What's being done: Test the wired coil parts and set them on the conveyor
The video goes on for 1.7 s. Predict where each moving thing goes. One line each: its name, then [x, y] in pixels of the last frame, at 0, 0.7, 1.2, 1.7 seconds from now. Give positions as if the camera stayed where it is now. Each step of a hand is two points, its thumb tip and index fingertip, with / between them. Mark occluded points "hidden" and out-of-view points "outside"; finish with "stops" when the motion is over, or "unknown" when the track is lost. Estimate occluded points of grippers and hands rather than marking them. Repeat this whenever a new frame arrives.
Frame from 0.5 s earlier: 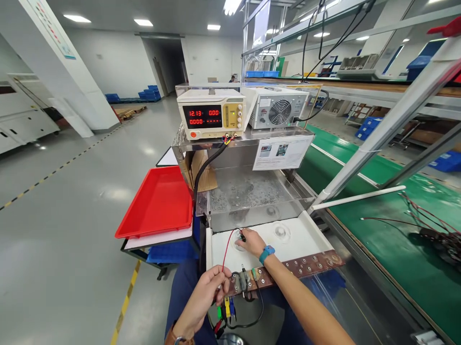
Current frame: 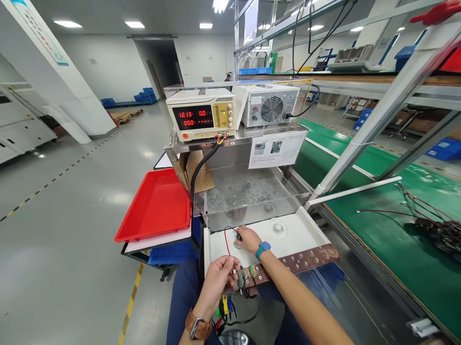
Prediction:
left hand: [236, 255]/[239, 263] [251, 255]/[250, 252] [254, 258]/[252, 256] [252, 259]/[252, 257]

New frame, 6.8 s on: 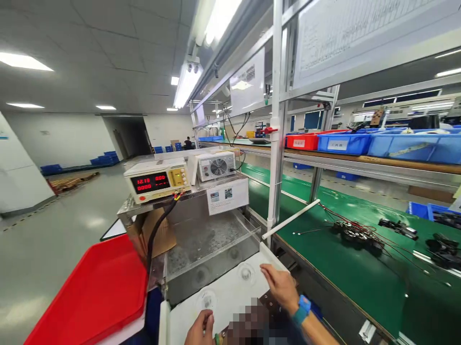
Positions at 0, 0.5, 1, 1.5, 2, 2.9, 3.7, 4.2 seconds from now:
right hand: [262, 271]/[258, 270] [214, 315]/[212, 312] [222, 320]/[221, 305] [221, 319]/[219, 305] [222, 317]/[220, 304] [220, 318]/[219, 307] [223, 313]/[221, 305] [225, 313]/[220, 298]

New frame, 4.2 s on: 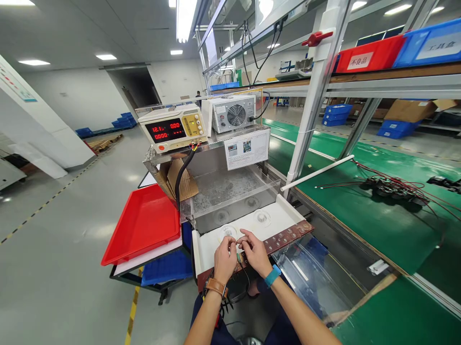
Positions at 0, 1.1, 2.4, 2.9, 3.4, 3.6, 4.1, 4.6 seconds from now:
small coil part with red and black wires: hidden hidden hidden outside outside [430, 242] [222, 231] [219, 230]
left hand: [234, 243]/[236, 243] [238, 243]/[237, 232] [217, 249]/[239, 268] unknown

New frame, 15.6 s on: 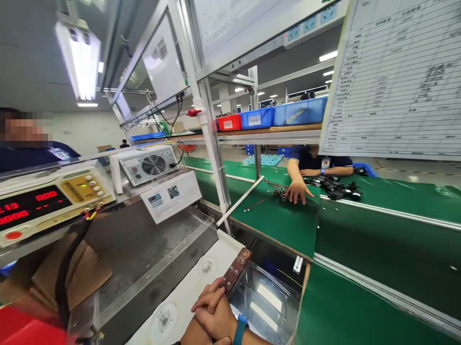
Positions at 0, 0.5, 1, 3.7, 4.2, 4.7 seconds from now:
right hand: [193, 313]/[189, 313] [197, 311]/[189, 312] [195, 315]/[192, 316] [192, 323]/[190, 323] [191, 324]/[189, 324] [194, 315]/[195, 285]

